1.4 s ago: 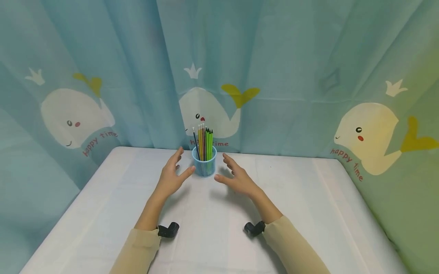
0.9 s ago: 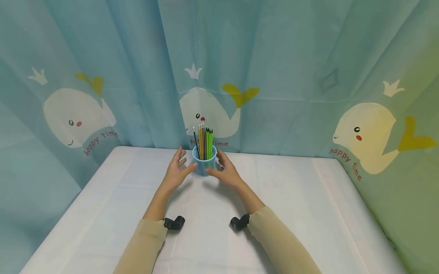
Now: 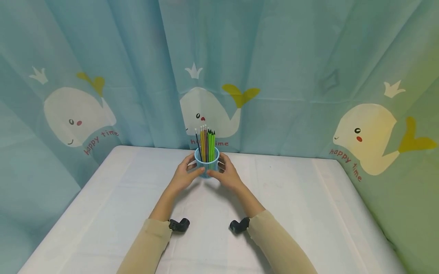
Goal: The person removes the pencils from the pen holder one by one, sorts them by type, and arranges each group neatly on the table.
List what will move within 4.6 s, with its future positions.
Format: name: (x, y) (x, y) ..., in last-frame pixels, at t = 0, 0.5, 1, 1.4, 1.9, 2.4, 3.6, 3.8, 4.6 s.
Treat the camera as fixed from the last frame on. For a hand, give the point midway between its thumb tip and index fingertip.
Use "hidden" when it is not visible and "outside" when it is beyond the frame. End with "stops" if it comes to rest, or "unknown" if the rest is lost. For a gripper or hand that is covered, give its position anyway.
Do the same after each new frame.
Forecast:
blue pen holder: (207, 164) (212, 169) (217, 173) (220, 178) (224, 182) (225, 187) (225, 193) (226, 194) (230, 192)
left hand: (200, 160) (204, 165) (208, 170) (212, 174) (217, 178) (218, 182) (220, 187) (221, 188) (224, 186)
right hand: (212, 162) (218, 164) (223, 170) (228, 174) (232, 178) (231, 182) (232, 187) (233, 183) (236, 173)

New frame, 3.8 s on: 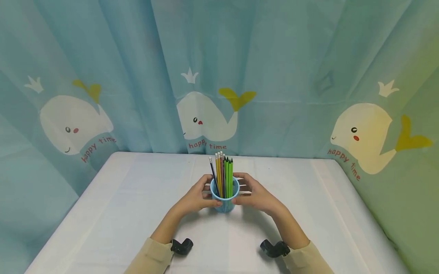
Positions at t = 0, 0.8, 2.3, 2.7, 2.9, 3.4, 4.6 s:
green pencil: hidden (236, 179) (258, 173) (254, 180) (253, 185) (250, 190) (242, 194)
right hand: (231, 186) (235, 175) (259, 166) (254, 171) (252, 175) (249, 180) (239, 172)

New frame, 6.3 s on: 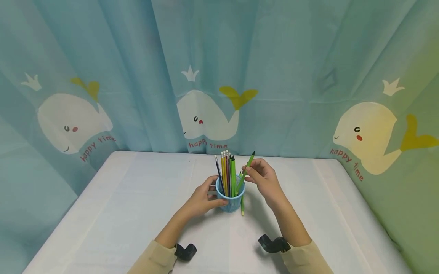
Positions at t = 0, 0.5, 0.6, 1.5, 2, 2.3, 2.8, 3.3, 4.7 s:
green pencil: (245, 174) (248, 173) (246, 174) (260, 164) (260, 172) (261, 176) (259, 182) (255, 188) (253, 194)
right hand: (247, 168) (251, 166) (249, 167) (263, 159) (263, 163) (261, 166) (258, 172) (254, 177) (244, 175)

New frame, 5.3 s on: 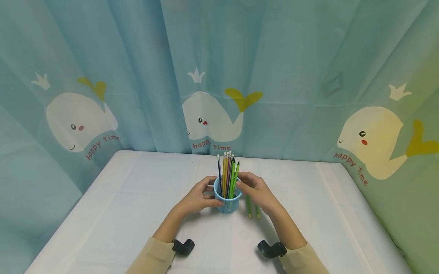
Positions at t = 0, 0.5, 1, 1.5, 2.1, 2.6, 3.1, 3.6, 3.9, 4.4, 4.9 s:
green pencil: (235, 180) (238, 182) (242, 181) (247, 177) (256, 171) (261, 169) (265, 169) (267, 171) (268, 171) (267, 174) (267, 177)
right hand: (235, 179) (239, 181) (243, 177) (251, 172) (259, 168) (264, 166) (266, 164) (269, 163) (270, 163) (269, 165) (267, 169)

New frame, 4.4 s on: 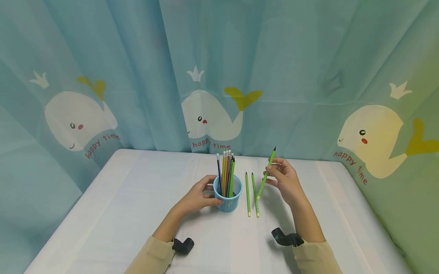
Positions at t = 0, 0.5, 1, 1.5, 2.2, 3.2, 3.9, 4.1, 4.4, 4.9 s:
green pencil: (267, 173) (266, 176) (265, 182) (264, 187) (265, 190) (258, 195) stops
right hand: (268, 164) (267, 168) (265, 173) (264, 176) (264, 180) (263, 181) (258, 176) (255, 175) (248, 174) (237, 169)

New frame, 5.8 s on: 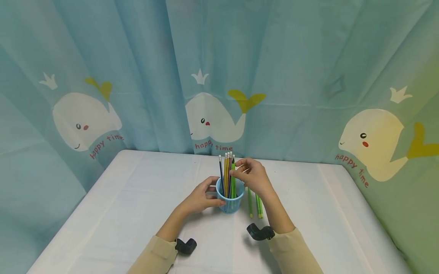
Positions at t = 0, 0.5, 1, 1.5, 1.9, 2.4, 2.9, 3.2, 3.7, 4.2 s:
green pencil: (234, 179) (235, 178) (240, 178) (247, 172) (257, 169) (265, 167) (269, 168) (271, 169) (273, 175) (271, 181)
right hand: (233, 169) (236, 169) (245, 168) (253, 162) (264, 157) (273, 155) (276, 154) (277, 155) (277, 161) (272, 167)

